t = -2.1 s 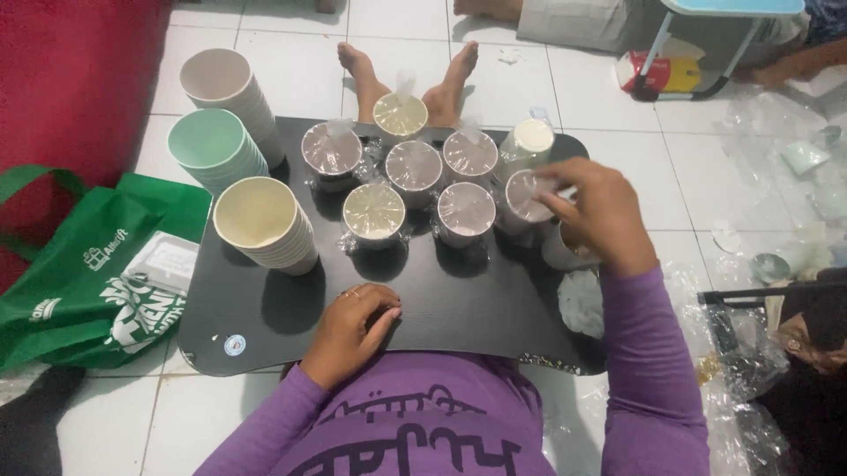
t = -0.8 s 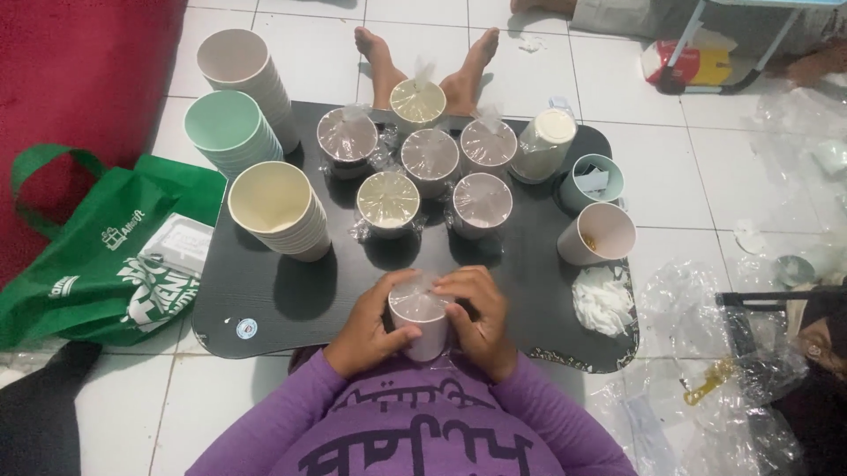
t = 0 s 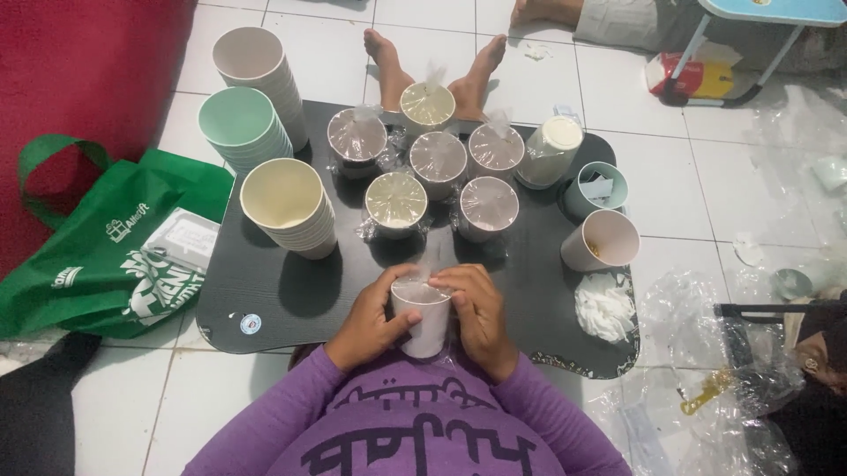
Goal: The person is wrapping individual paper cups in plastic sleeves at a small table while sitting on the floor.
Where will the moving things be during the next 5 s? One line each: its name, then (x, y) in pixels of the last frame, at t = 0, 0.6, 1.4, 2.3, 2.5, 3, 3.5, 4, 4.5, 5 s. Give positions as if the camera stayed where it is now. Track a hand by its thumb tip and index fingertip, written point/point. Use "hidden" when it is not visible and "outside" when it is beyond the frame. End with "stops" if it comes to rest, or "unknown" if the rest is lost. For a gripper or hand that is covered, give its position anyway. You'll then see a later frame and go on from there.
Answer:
pink cup wrapped in clear plastic: (421, 312) (421, 315) (433, 337) (436, 333) (437, 332) (443, 327) (438, 333) stops
left hand: (424, 315)/(418, 270) (425, 323)/(420, 272) (436, 382)/(436, 302) (441, 377)/(438, 296) (441, 376)/(438, 295) (448, 360)/(449, 313) (440, 346)/(439, 331) (432, 345)/(439, 333) stops
right hand: (460, 290)/(428, 281) (452, 296)/(430, 289) (461, 345)/(460, 333) (461, 334)/(463, 324) (462, 335)/(465, 324) (468, 330)/(472, 319) (462, 339)/(463, 327) (459, 340)/(460, 330) (457, 339)/(458, 330) (456, 338)/(453, 326)

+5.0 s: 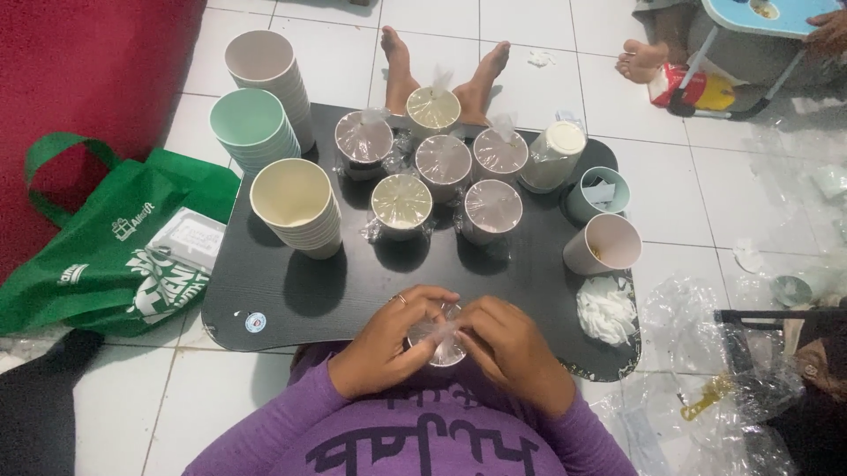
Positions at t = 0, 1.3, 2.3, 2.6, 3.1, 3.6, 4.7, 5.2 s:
pink cup wrapped in clear plastic: (439, 335) (437, 334) (436, 333) (435, 333) (432, 333) (421, 298) (441, 334) (441, 334)
left hand: (432, 342)/(442, 332) (431, 342)/(440, 329) (428, 342)/(439, 330) (431, 340)/(439, 329) (429, 338)/(436, 327) (406, 295)/(410, 290) (440, 346)/(443, 337) (443, 346)/(443, 338)
right hand: (459, 339)/(456, 327) (459, 341)/(459, 328) (457, 339)/(454, 326) (459, 341)/(454, 326) (457, 338)/(455, 327) (467, 332)/(475, 304) (468, 349)/(454, 329) (468, 347)/(455, 329)

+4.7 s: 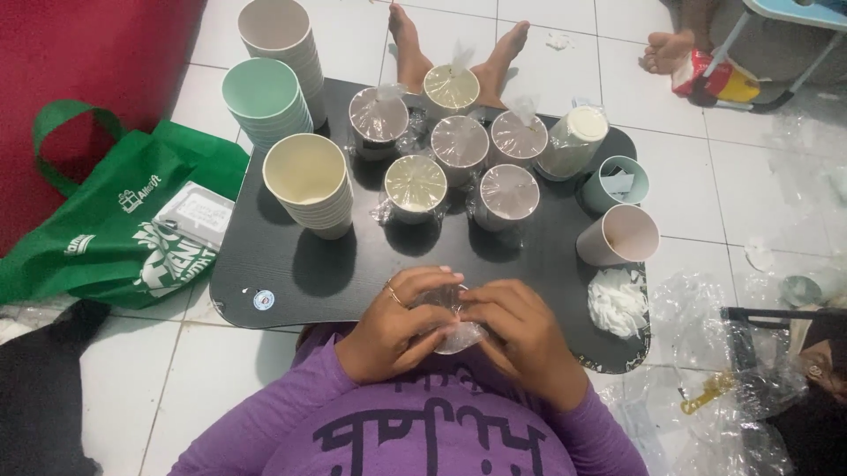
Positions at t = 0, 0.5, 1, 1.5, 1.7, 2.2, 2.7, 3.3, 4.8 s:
pink cup wrapped in clear plastic: (450, 321) (450, 322) (449, 319) (449, 319) (449, 320) (446, 305) stops
left hand: (449, 333)/(453, 325) (452, 333)/(453, 325) (446, 333)/(450, 321) (444, 331)/(448, 319) (445, 331)/(448, 319) (446, 306)/(451, 301) (445, 293)/(449, 291) (447, 294)/(447, 291) (449, 301)/(451, 297)
right hand: (476, 338)/(464, 317) (476, 335)/(465, 317) (470, 329)/(464, 313) (473, 334)/(461, 313) (471, 335)/(461, 312) (465, 306)/(464, 306) (466, 288)/(457, 296) (464, 292)/(456, 296) (456, 302)/(461, 303)

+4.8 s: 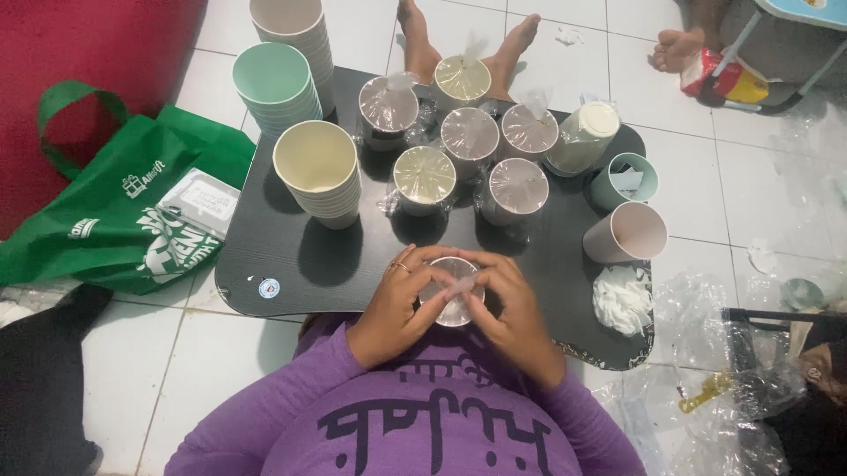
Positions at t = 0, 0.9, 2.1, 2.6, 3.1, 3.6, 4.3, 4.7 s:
pink cup wrapped in clear plastic: (451, 291) (589, 280) (573, 185) (564, 183) stops
pink cup wrapped in clear plastic: (528, 134) (528, 134) (528, 134) (528, 134) (528, 134) (526, 129) (468, 290) (455, 326)
left hand: (454, 292)/(456, 288) (444, 302)/(443, 264) (439, 272)/(442, 263) (440, 273)/(443, 265) (435, 276)/(440, 269) (434, 277)/(439, 270) (405, 305)/(444, 251) (463, 364)/(472, 303)
right hand: (461, 293)/(466, 294) (542, 296)/(612, 246) (546, 206)/(591, 154) (547, 202)/(592, 161) (623, 158)/(695, 96) (545, 114)/(553, 107) (479, 289)/(486, 292) (474, 314)/(474, 294)

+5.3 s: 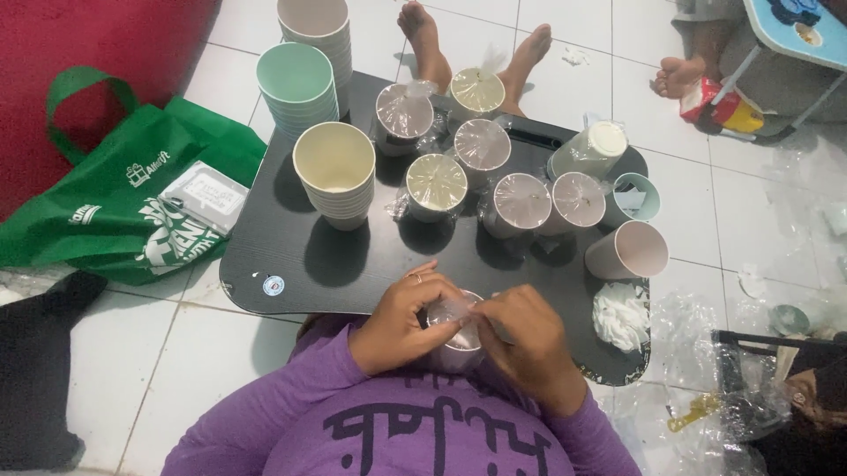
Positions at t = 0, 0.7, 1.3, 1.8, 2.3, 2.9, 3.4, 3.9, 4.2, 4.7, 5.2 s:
pink cup wrapped in clear plastic: (455, 328) (459, 320) (455, 312) (452, 310) (456, 318) (455, 327) (456, 305) (452, 306) (450, 304) (455, 304) (462, 296)
left hand: (460, 326)/(465, 313) (458, 322)/(461, 306) (453, 292)/(457, 289) (456, 295)/(454, 289) (460, 301)/(458, 296) (459, 298)/(462, 294) (464, 297)/(462, 291) (459, 277)/(463, 271) (459, 273)/(461, 269) (462, 286)/(462, 279) (472, 307)/(473, 298)
right hand: (478, 322)/(475, 309) (478, 320)/(479, 304) (487, 287)/(489, 265) (476, 293)/(473, 289) (482, 286)/(478, 292) (482, 291)/(474, 296) (474, 292)/(476, 294) (480, 278)/(482, 266) (478, 276)/(478, 265) (477, 281)/(479, 282) (480, 302)/(480, 301)

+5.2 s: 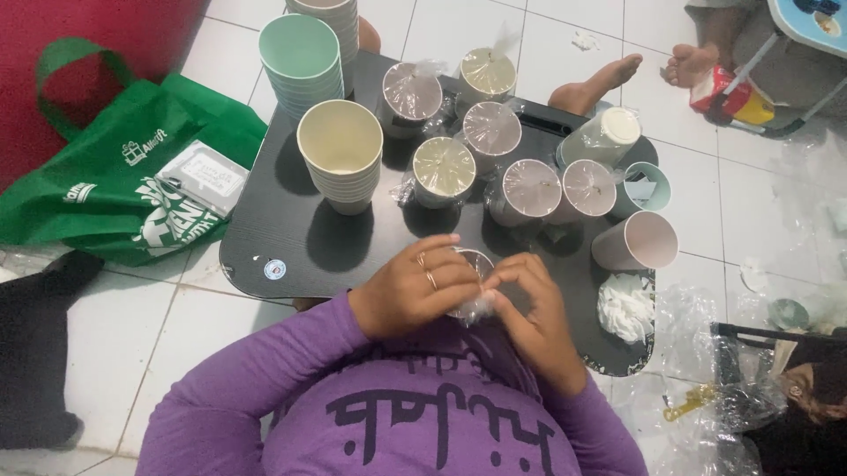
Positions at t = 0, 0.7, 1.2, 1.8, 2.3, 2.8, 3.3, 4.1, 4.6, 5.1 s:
pink cup wrapped in clear plastic: (467, 284) (454, 288) (470, 291) (559, 259) (569, 248) stops
pale yellow cup wrapped in clear plastic: (486, 77) (486, 77) (486, 77) (486, 77) (486, 77) (486, 77) (474, 69) (536, 239) (458, 333) (460, 332)
left hand: (478, 296)/(478, 287) (450, 290)/(459, 277) (463, 308)/(467, 279) (453, 277)/(460, 260) (450, 274)/(455, 260) (440, 280)/(445, 265) (437, 280)/(442, 265) (428, 265)/(442, 260) (453, 314)/(487, 301) (455, 316)/(477, 313)
right hand: (485, 291)/(484, 290) (439, 320)/(461, 252) (463, 319)/(472, 258) (526, 276)/(590, 227) (548, 269)/(641, 231) (570, 64)/outside (495, 44)/(495, 21) (653, 212)/(678, 219) (486, 319)/(486, 318) (487, 306)/(490, 300)

